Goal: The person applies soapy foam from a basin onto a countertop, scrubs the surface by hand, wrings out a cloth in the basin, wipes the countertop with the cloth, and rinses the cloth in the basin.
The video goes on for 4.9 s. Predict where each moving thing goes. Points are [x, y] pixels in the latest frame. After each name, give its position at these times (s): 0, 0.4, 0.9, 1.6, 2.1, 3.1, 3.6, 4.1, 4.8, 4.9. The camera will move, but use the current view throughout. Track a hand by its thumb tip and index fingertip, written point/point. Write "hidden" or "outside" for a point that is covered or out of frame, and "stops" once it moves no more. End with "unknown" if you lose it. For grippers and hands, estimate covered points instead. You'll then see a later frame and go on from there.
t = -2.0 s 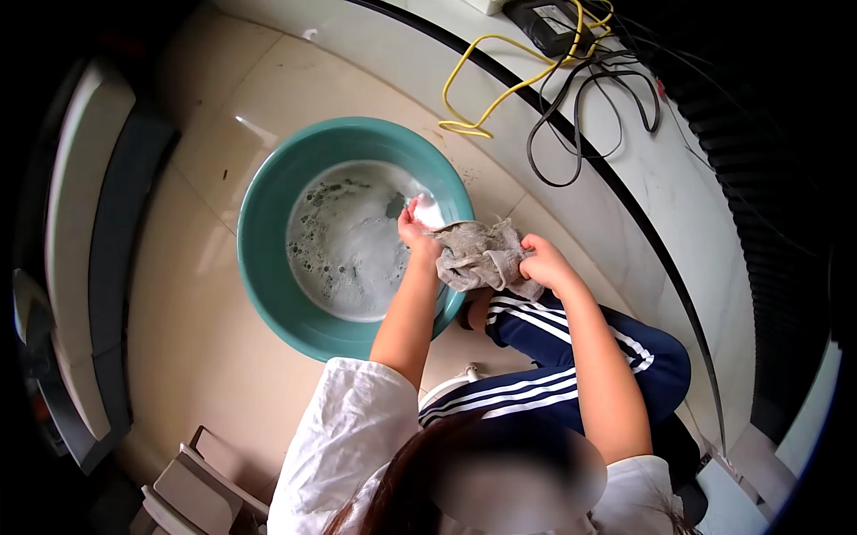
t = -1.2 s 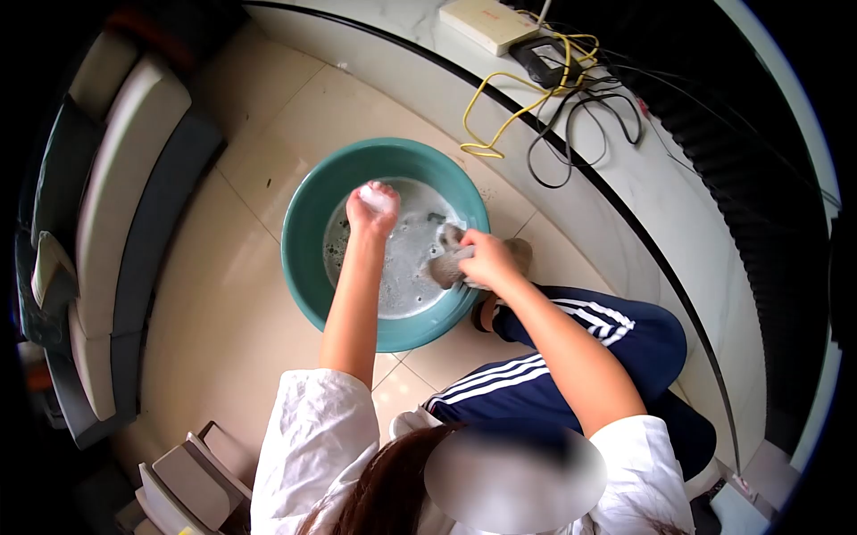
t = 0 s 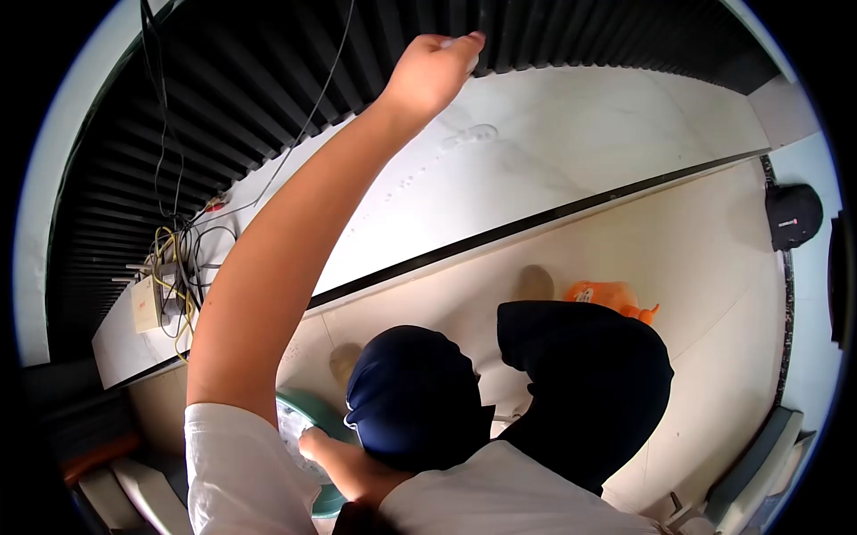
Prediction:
left hand: [478, 39]/[455, 77] [397, 184]/[397, 161] [248, 450]/[241, 442] [282, 455]/[287, 446] [285, 448]/[292, 443] [254, 408]/[257, 398] [277, 400]/[277, 391] [289, 404]/[289, 402] [264, 436]/[261, 438] [259, 442]/[255, 444]
right hand: [311, 450]/[308, 445] [314, 457]/[315, 452] [318, 448]/[313, 444] [317, 445]/[315, 439] [317, 444]/[315, 439] [312, 442]/[311, 437] [307, 445]/[303, 443] [281, 420]/[281, 418] [253, 400]/[253, 398] [254, 412]/[254, 411]

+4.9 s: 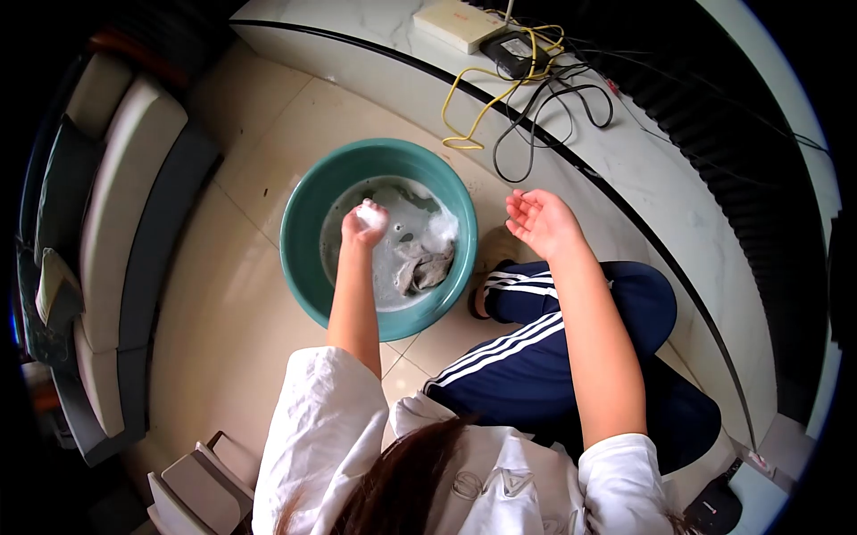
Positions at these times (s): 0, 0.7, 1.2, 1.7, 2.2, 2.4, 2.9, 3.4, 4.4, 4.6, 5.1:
left hand: [362, 205]/[362, 201] [500, 148]/[504, 152] [740, 206]/[734, 207] [738, 243]/[735, 240] [714, 266]/[722, 241] [719, 273]/[729, 253] [678, 228]/[682, 198] [681, 225]/[685, 195] [668, 207]/[673, 179] [666, 182]/[661, 152] [666, 197]/[654, 158]
right hand: [526, 193]/[518, 192] [752, 360]/[752, 344] [768, 348]/[769, 332] [721, 293]/[720, 280] [763, 339]/[768, 326] [725, 313]/[737, 303] [697, 256]/[713, 236] [705, 228]/[723, 223] [680, 239]/[695, 218] [692, 226]/[708, 212] [691, 225]/[707, 211]

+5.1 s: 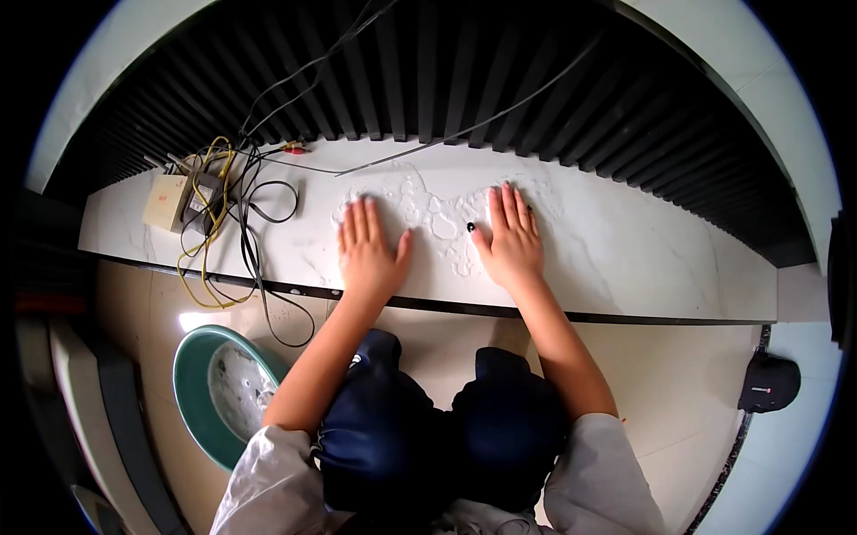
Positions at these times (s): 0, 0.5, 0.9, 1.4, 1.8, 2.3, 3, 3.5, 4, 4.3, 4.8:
left hand: [407, 232]/[365, 199] [354, 265]/[310, 243] [435, 194]/[407, 160] [477, 194]/[469, 161] [429, 248]/[412, 206] [426, 267]/[417, 225] [423, 271]/[421, 230] stops

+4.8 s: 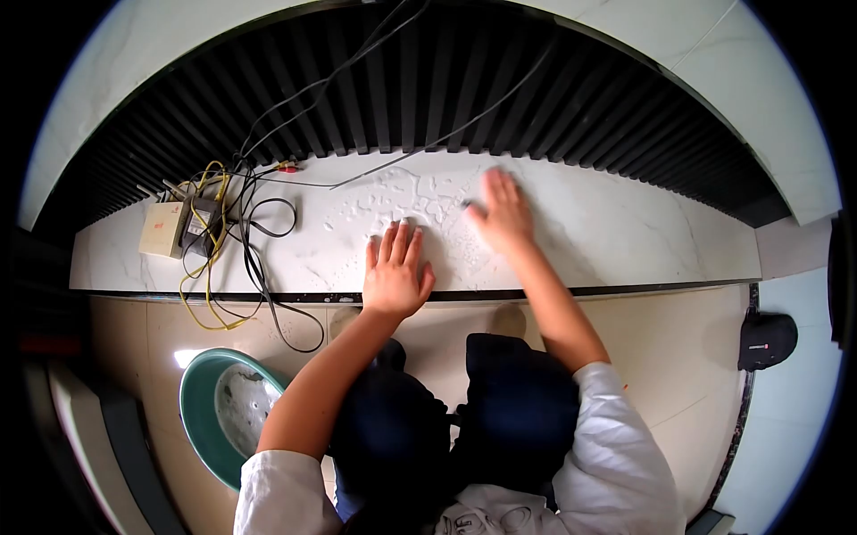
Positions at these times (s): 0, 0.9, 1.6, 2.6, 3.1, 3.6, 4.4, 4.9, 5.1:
right hand: [468, 206]/[491, 169] [444, 263]/[445, 216] [496, 246]/[498, 206] [467, 214]/[480, 179] [484, 198]/[507, 173] [473, 183]/[511, 167] [478, 181]/[507, 163] [433, 217]/[443, 184] [488, 185]/[511, 164]

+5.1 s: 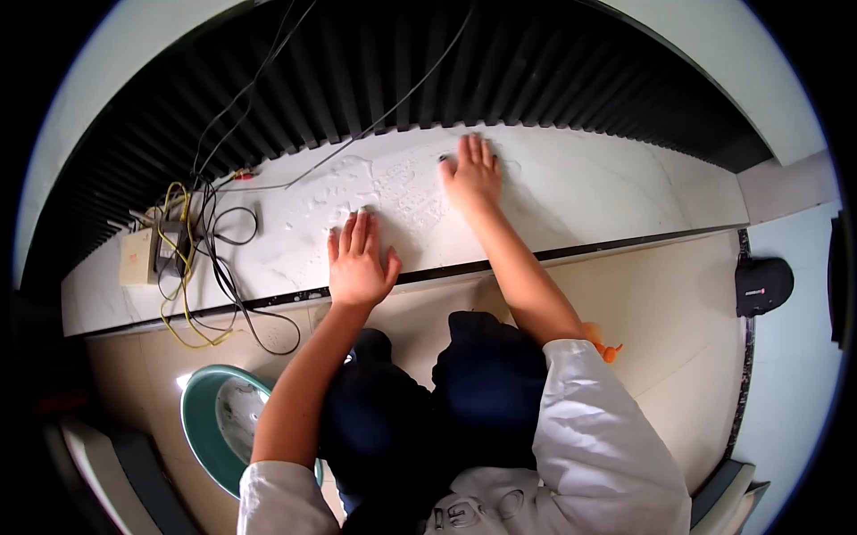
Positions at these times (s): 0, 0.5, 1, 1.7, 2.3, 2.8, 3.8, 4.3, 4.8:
left hand: [388, 253]/[370, 217] [373, 214]/[333, 192] [387, 171]/[369, 144] [373, 221]/[357, 185] [352, 221]/[318, 197] [398, 246]/[380, 210] [399, 179]/[377, 152] [414, 189]/[417, 159] [400, 176]/[387, 142]
right hand: [443, 158]/[465, 133] [423, 194]/[437, 157] stops

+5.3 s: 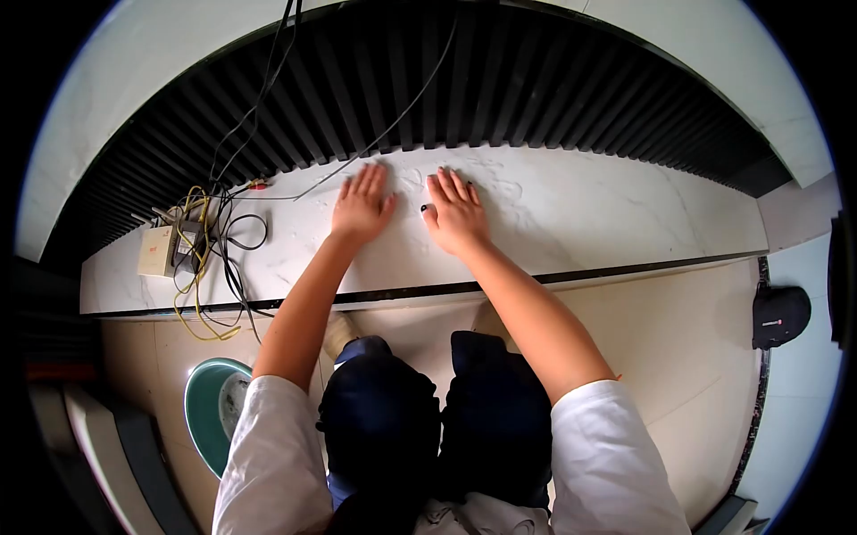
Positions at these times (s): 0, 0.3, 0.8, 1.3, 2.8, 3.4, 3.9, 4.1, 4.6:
left hand: [393, 202]/[386, 170] [408, 199]/[401, 168] [348, 219]/[331, 191] [380, 250]/[368, 213] [396, 235]/[388, 203] [403, 248]/[392, 213] [404, 246]/[392, 210] stops
right hand: [430, 209]/[433, 178] [430, 207]/[433, 178] [430, 206]/[433, 178] [430, 206]/[433, 176] [429, 204]/[431, 175] [427, 189]/[447, 158] [429, 180]/[452, 153] [400, 208]/[395, 179] [439, 190]/[455, 159]

